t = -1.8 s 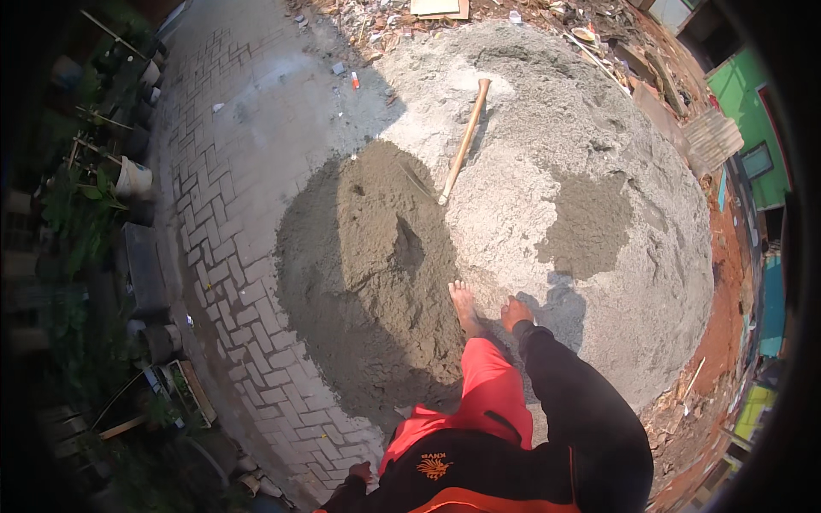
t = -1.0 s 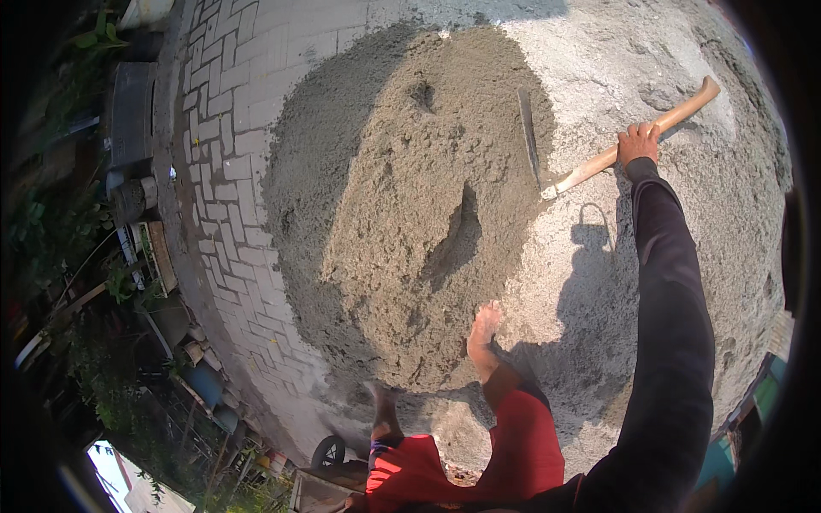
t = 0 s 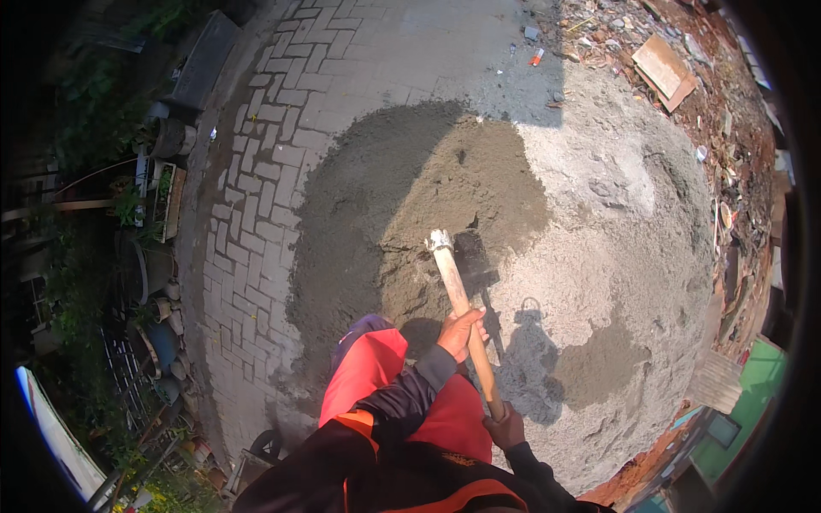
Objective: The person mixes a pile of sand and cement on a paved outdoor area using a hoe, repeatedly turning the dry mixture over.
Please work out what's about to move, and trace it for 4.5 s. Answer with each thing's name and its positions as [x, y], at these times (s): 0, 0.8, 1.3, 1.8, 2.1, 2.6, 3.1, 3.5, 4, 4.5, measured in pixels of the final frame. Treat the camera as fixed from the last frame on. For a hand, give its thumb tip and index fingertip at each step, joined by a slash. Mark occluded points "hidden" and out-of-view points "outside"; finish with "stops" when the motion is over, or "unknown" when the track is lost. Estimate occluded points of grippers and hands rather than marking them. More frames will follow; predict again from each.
hoe with wooden handle: [462, 308] [401, 146] [476, 316] [604, 467] [554, 421] [293, 139] [399, 307] [567, 452] [562, 409] [338, 164]
left hand: [484, 310]/[481, 312] [411, 207]/[400, 205] [442, 296]/[438, 300] [588, 443]/[582, 449] [552, 421]/[548, 420] [364, 186]/[346, 181] [420, 302]/[415, 304] [556, 415]/[554, 418] [556, 360]/[546, 331] [335, 393]/[336, 392]
right hand: [488, 410]/[502, 403] [377, 248]/[396, 240] [431, 344]/[437, 340] outside [510, 475]/[515, 473] [358, 226]/[370, 214] [415, 350]/[426, 339] [575, 509]/[584, 504] [500, 420]/[512, 417] [388, 199]/[398, 210]

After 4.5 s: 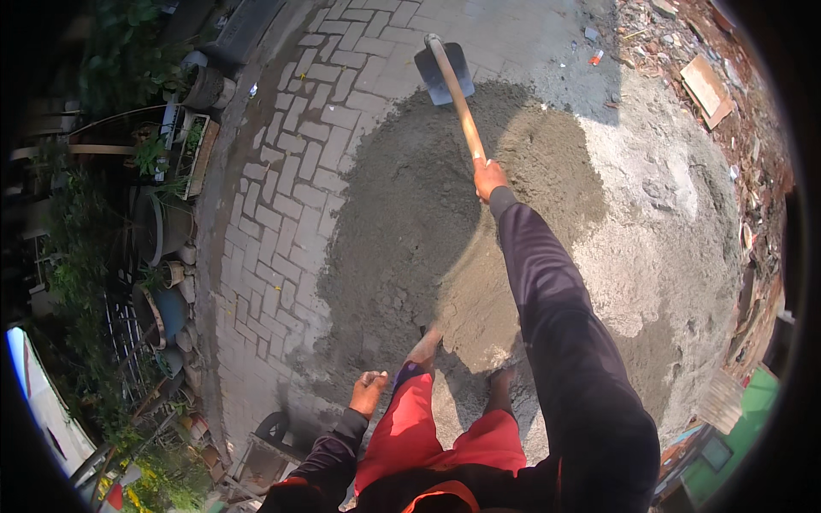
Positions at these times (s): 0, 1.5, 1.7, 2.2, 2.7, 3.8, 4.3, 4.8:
hoe with wooden handle: [460, 103] [500, 363] [383, 261] [415, 241] [471, 315] [356, 85] [415, 228] [593, 438]
left hand: [390, 371]/[389, 371] [517, 396]/[521, 390] [400, 294]/[418, 284] [445, 289]/[434, 293] [487, 314]/[483, 314] [408, 341]/[406, 339] [443, 340]/[446, 340] [592, 408]/[588, 412]
right hand: [482, 160]/[486, 175] [542, 446]/[549, 434] [467, 393]/[481, 374] [432, 310]/[436, 299] [515, 409]/[524, 393] [370, 117]/[383, 124] [458, 270]/[467, 278] [620, 512]/[632, 506]

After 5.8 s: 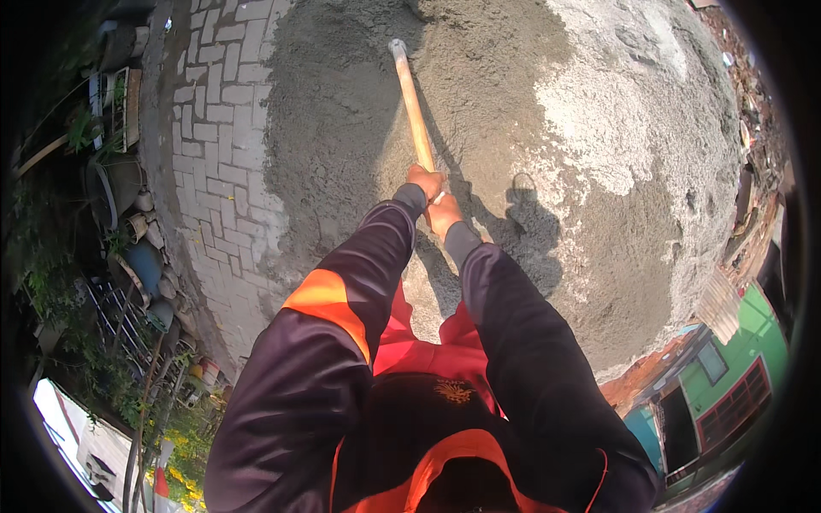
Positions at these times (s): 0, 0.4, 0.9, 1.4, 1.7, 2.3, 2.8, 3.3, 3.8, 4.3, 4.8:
hoe with wooden handle: [414, 113] [517, 209] [609, 386] outside outside [522, 161] [634, 393] outside [399, 70] [532, 231] [528, 266]
left hand: [459, 168]/[446, 168] [511, 188]/[505, 189] [634, 379]/[629, 378] outside [485, 6]/outside [506, 137]/[501, 141] [654, 358]/[648, 366] outside [407, 128]/[392, 129] [525, 192]/[521, 199] [535, 236]/[531, 239]
right hand: [432, 190]/[440, 180] [546, 313]/[549, 300] [614, 460]/[620, 460] [469, 121]/[486, 125] [453, 18]/[463, 16] [557, 242]/[558, 247] [621, 472]/[625, 470] [470, 253]/[484, 248] [389, 155]/[398, 150] [581, 374]/[587, 363] [568, 382]/[578, 375]

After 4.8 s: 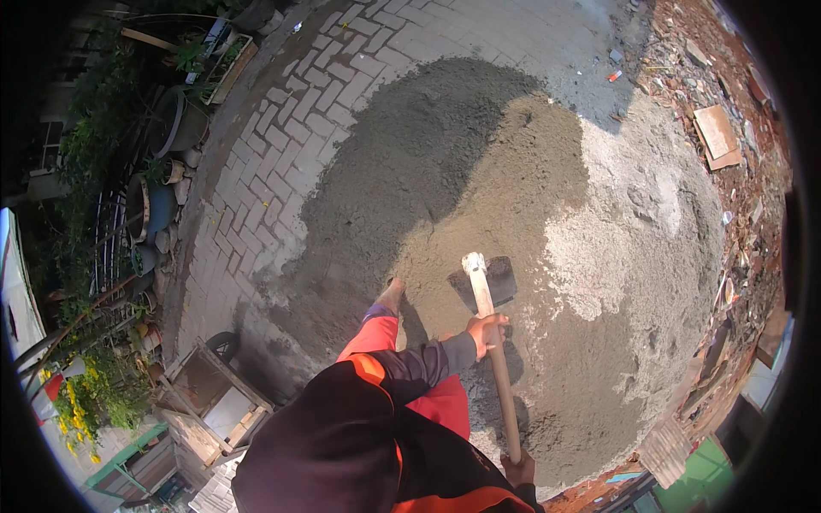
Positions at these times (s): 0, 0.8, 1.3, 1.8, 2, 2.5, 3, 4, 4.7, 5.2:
hoe with wooden handle: [494, 346] [384, 166] [514, 383] [524, 269] [376, 75] [399, 232] [496, 387] [268, 130] [427, 294] [570, 430]
left hand: [507, 319]/[503, 321] [410, 209]/[397, 206] [513, 339]/[510, 344] [545, 282]/[532, 266] [405, 91]/[380, 88] [423, 291]/[417, 291] [494, 352]/[491, 355] [314, 163]/[302, 163] [431, 275]/[433, 279] [586, 425]/[581, 423]
right hand: [503, 460]/[513, 457] [395, 224]/[402, 222] [521, 492]/[532, 487] [485, 389]/[492, 389] [399, 230]/[417, 224] [405, 305]/[410, 301] [509, 482]/[518, 472] [321, 215]/[332, 202] [473, 383]/[483, 368] outside

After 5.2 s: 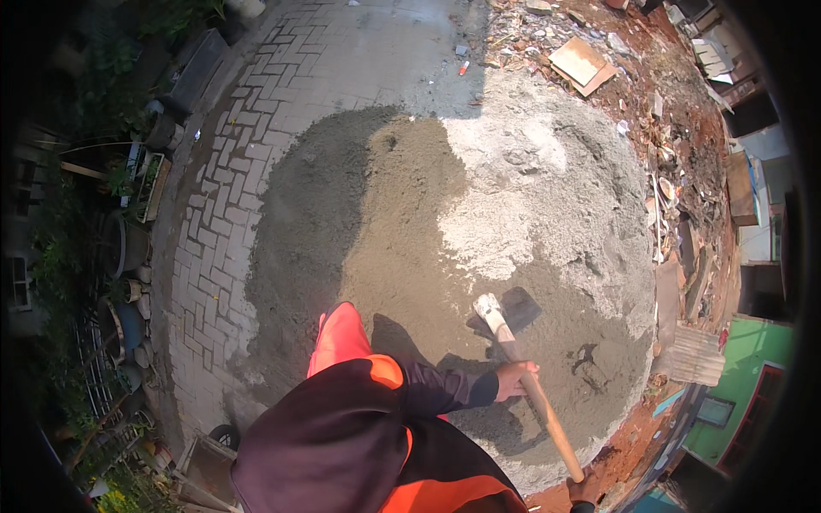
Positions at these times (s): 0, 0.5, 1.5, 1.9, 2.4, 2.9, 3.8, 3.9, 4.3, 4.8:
hoe with wooden handle: [526, 378] [390, 211] [380, 138] [477, 164] [509, 184] [311, 54] [521, 254] [479, 223] [367, 81] [392, 140]
left hand: [531, 365]/[530, 366] [398, 194]/[394, 198] [397, 158]/[391, 168] [452, 153]/[452, 158] [501, 154]/[499, 158] [327, 69]/[319, 73] [510, 222]/[509, 231] [476, 200]/[475, 208] [381, 109]/[373, 112] [410, 163]/[405, 170]
right hand: [563, 479]/[575, 475] [420, 312]/[434, 317] [387, 159]/[392, 172] [551, 209]/[553, 214] [574, 286]/[577, 283] [326, 101]/[334, 102] [609, 336]/[619, 327] [549, 307]/[562, 311] [378, 119]/[380, 129] [407, 159]/[410, 174]

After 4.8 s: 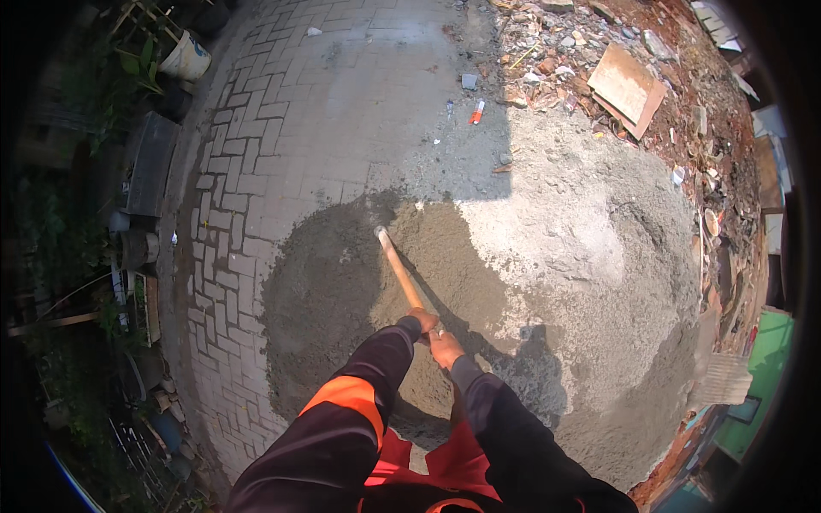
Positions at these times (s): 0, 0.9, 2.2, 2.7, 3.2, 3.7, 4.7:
hoe with wooden handle: [405, 282] [499, 369] [633, 467] [383, 311] [289, 254] [405, 323] [332, 254]
left hand: [434, 315]/[428, 319] [494, 327]/[490, 332] [608, 417]/[604, 421] [385, 287]/[381, 290] [314, 272]/[310, 277] [433, 338]/[427, 341] [356, 267]/[353, 272]
right hand: [429, 325]/[435, 335] [547, 469]/[547, 475] unknown

